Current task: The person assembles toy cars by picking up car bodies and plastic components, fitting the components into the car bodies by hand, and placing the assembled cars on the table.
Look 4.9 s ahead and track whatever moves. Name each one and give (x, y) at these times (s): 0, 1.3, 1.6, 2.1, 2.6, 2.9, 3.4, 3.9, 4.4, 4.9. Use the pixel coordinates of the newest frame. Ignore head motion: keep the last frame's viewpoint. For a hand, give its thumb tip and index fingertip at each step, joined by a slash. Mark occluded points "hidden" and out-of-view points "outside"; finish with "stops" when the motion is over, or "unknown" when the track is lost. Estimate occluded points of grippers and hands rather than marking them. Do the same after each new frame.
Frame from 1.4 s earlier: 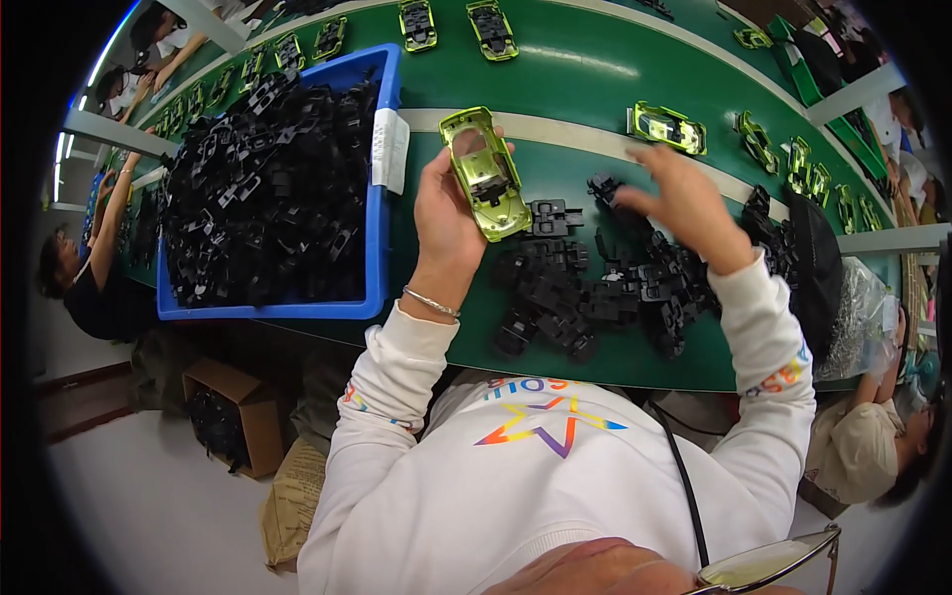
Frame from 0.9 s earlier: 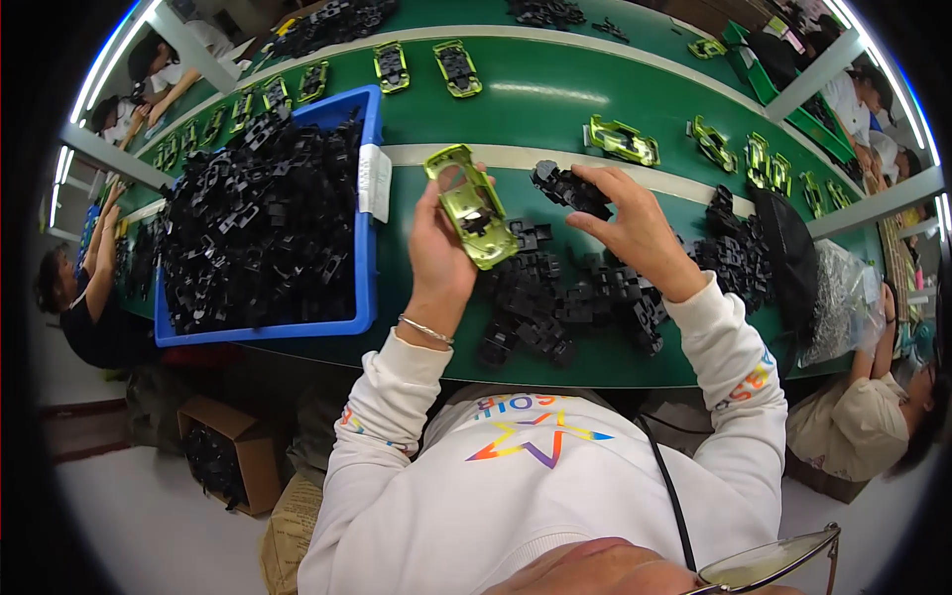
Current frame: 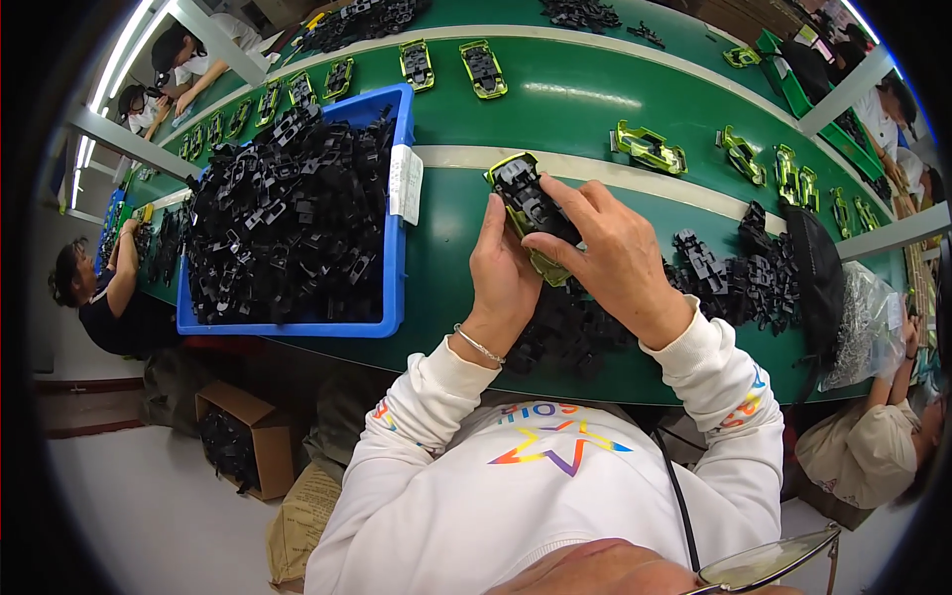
metallic green toy car body: (531, 219) (521, 212) (524, 218) (534, 234) (536, 240) (533, 243) (526, 221) (492, 206) (488, 200) (491, 196)
black plastic car interior: (534, 207) (522, 205) (523, 210) (531, 226) (535, 229) (531, 233) (521, 211) (483, 199) stops
left hand: (490, 201)/(529, 178) (523, 201)/(522, 172) (522, 202)/(524, 173) (531, 214)/(527, 189) (543, 225)/(532, 185) (543, 228)/(531, 186) (532, 208)/(521, 169) (489, 189)/(481, 171) (482, 186)/(473, 169) (486, 181)/(481, 168)
right hand: (537, 243)/(552, 183) (562, 252)/(550, 198) (558, 266)/(551, 201) (566, 274)/(548, 206) (535, 183)/(528, 179) (526, 182)/(521, 192) (623, 230)/(622, 219) (606, 265)/(611, 252) (626, 213)/(623, 201) (643, 212)/(640, 207)

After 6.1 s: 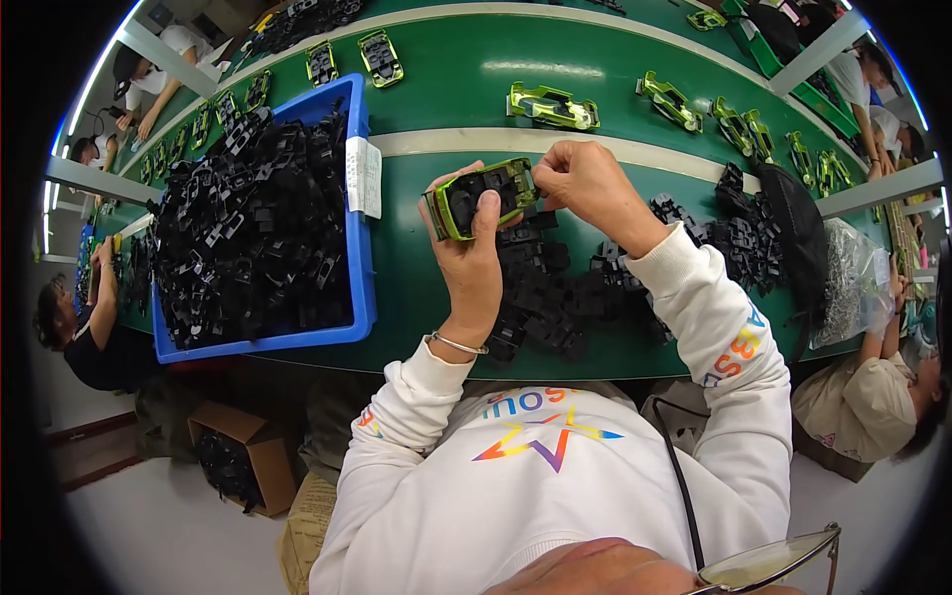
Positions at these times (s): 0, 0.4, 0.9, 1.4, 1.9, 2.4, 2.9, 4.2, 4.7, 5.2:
metallic green toy car body: (480, 199) (483, 204) (475, 192) (462, 184) (482, 178) (480, 170) (469, 174) (474, 173) (481, 175) (459, 165)
black plastic car interior: (482, 196) (483, 200) (474, 189) (457, 183) (476, 177) (476, 169) (476, 170) (472, 171) (480, 173) (453, 164)
small black plastic piece: (533, 178) (533, 184) (529, 183) (528, 180) (541, 181) (547, 175) (515, 168) (520, 162) (518, 171) (516, 175)
left hand: (493, 194)/(466, 175) (499, 196)/(472, 178) (486, 186)/(467, 177) (456, 174)/(461, 163) (473, 166)/(482, 159) (483, 162)/(489, 153) (493, 172)/(459, 148) (480, 168)/(457, 149) (494, 171)/(462, 152) (449, 154)/(452, 145)
right hand: (539, 176)/(544, 183) (537, 178)/(550, 189) (538, 179)/(554, 177) (529, 179)/(533, 172) (541, 178)/(547, 172) (552, 172)/(556, 163) (517, 168)/(533, 155) (525, 160)/(540, 174) (523, 170)/(544, 180) (516, 175)/(521, 179)

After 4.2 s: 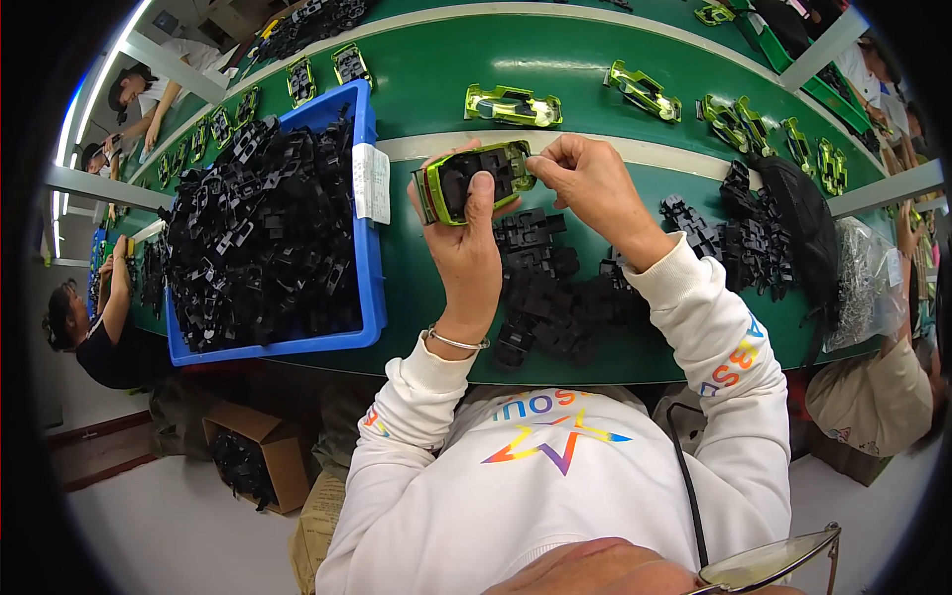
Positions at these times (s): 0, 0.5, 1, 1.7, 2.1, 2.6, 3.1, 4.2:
metallic green toy car body: (474, 181) (480, 182) (457, 173) (451, 145) (435, 39) (395, 52) stops
black plastic car interior: (473, 178) (480, 181) (451, 171) (446, 145) (431, 37) (395, 47) stops
metallic green toy car body: (512, 107) (512, 107) (512, 107) (512, 107) (512, 107) (512, 107) (456, 164) (457, 186)
black plastic car interior: (531, 229) (531, 229) (531, 229) (531, 229) (531, 229) (531, 229) (531, 229) (444, 177)
left hand: (483, 174)/(461, 155) (497, 177)/(466, 158) (452, 161)/(455, 151) (439, 144)/(465, 136) (465, 195)/(461, 174) (457, 199)/(462, 179) (422, 159)/(453, 144) (407, 183)/(462, 157)
right hand: (531, 163)/(547, 177) (530, 173)/(551, 183) (522, 179)/(527, 182) (529, 147)/(529, 155) (468, 49)/(471, 52) (472, 91)/(484, 80) (493, 200)/(482, 139) (469, 217)/(471, 160)

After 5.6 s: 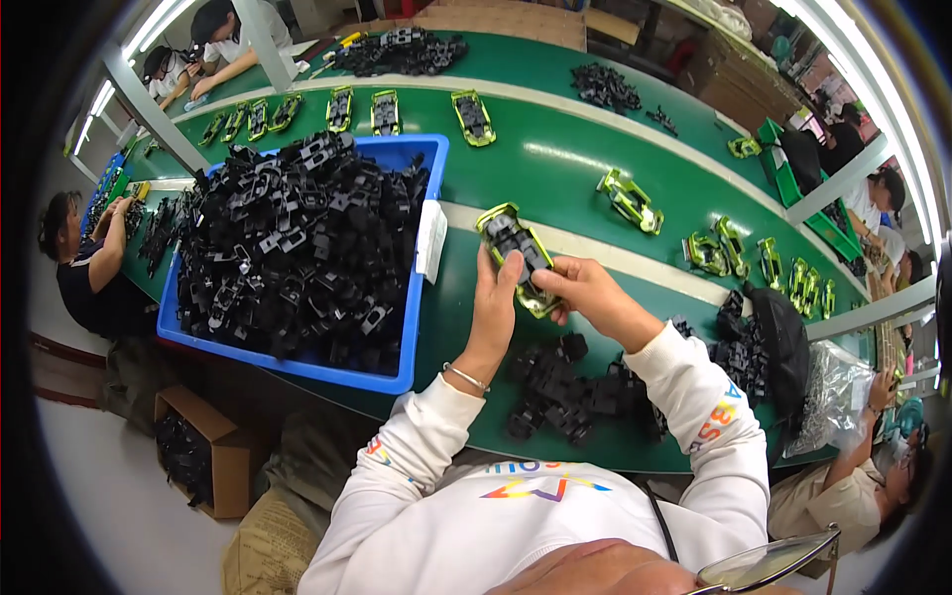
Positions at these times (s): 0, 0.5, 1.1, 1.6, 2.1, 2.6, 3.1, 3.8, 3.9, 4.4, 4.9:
metallic green toy car body: (521, 260) (523, 123) (518, 134) stops
black plastic car interior: (518, 253) (522, 120) (519, 131) stops
metallic green toy car body: (631, 201) (631, 201) (622, 194) (507, 264) (507, 260) (519, 265) (520, 271) (521, 271) (520, 270) (517, 267) (522, 273)
black plastic car interior: (559, 357) (559, 357) (559, 357) (559, 357) (607, 291) (616, 273) (609, 263) (532, 256) (530, 257) (518, 263) (518, 267)
black plastic car interior: hidden hidden (531, 365) (531, 365) (557, 336) (587, 319) stops
left hand: (513, 258)/(502, 231) (520, 262)/(509, 236) (521, 256)/(517, 238) (482, 238)/(505, 233) (471, 237)/(493, 233) (484, 242)/(510, 238) (490, 243)/(518, 238) (474, 248)/(520, 236) (473, 250)/(522, 237) (469, 252)/(523, 239) (483, 258)/(530, 250)
right hand: (537, 265)/(534, 280) (526, 137)/(538, 154) (618, 223)/(635, 191) (569, 327)/(566, 276) (621, 285)/(605, 261) (626, 281)/(636, 252) (611, 283)/(623, 247) (539, 291)/(551, 244) (540, 290)/(551, 241) (527, 299)/(538, 246) (543, 305)/(541, 261)

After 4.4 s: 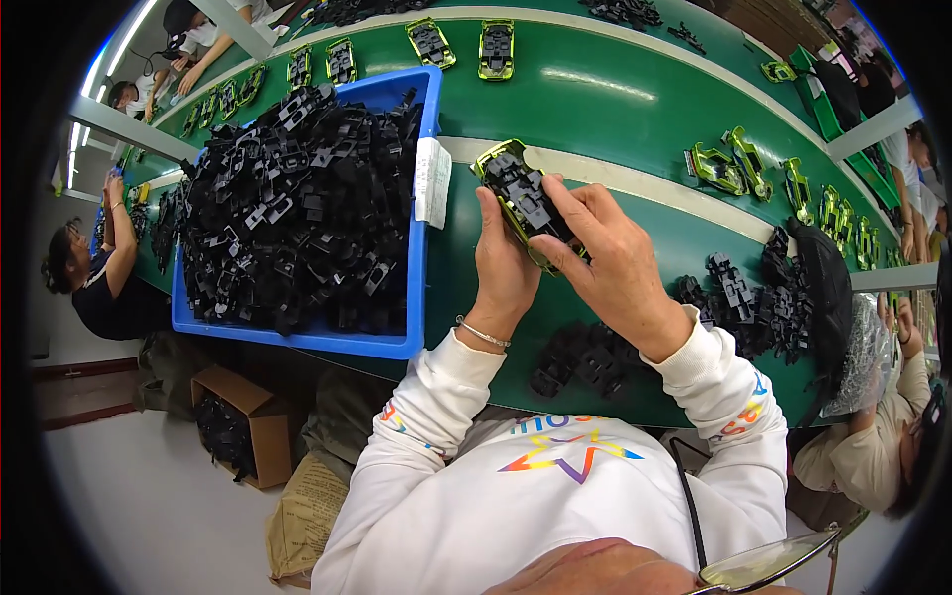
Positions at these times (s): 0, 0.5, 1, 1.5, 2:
metallic green toy car body: (527, 207) (539, 215) (537, 213) (554, 217) (551, 202)
left hand: (474, 192)/(536, 172) (490, 198)/(546, 184) (518, 197)/(526, 173) (544, 201)/(541, 169) (556, 199)/(538, 173)
right hand: (544, 242)/(552, 180) (564, 247)/(558, 196) (562, 224)/(560, 182) (563, 216)/(565, 236) (565, 217)/(562, 225)

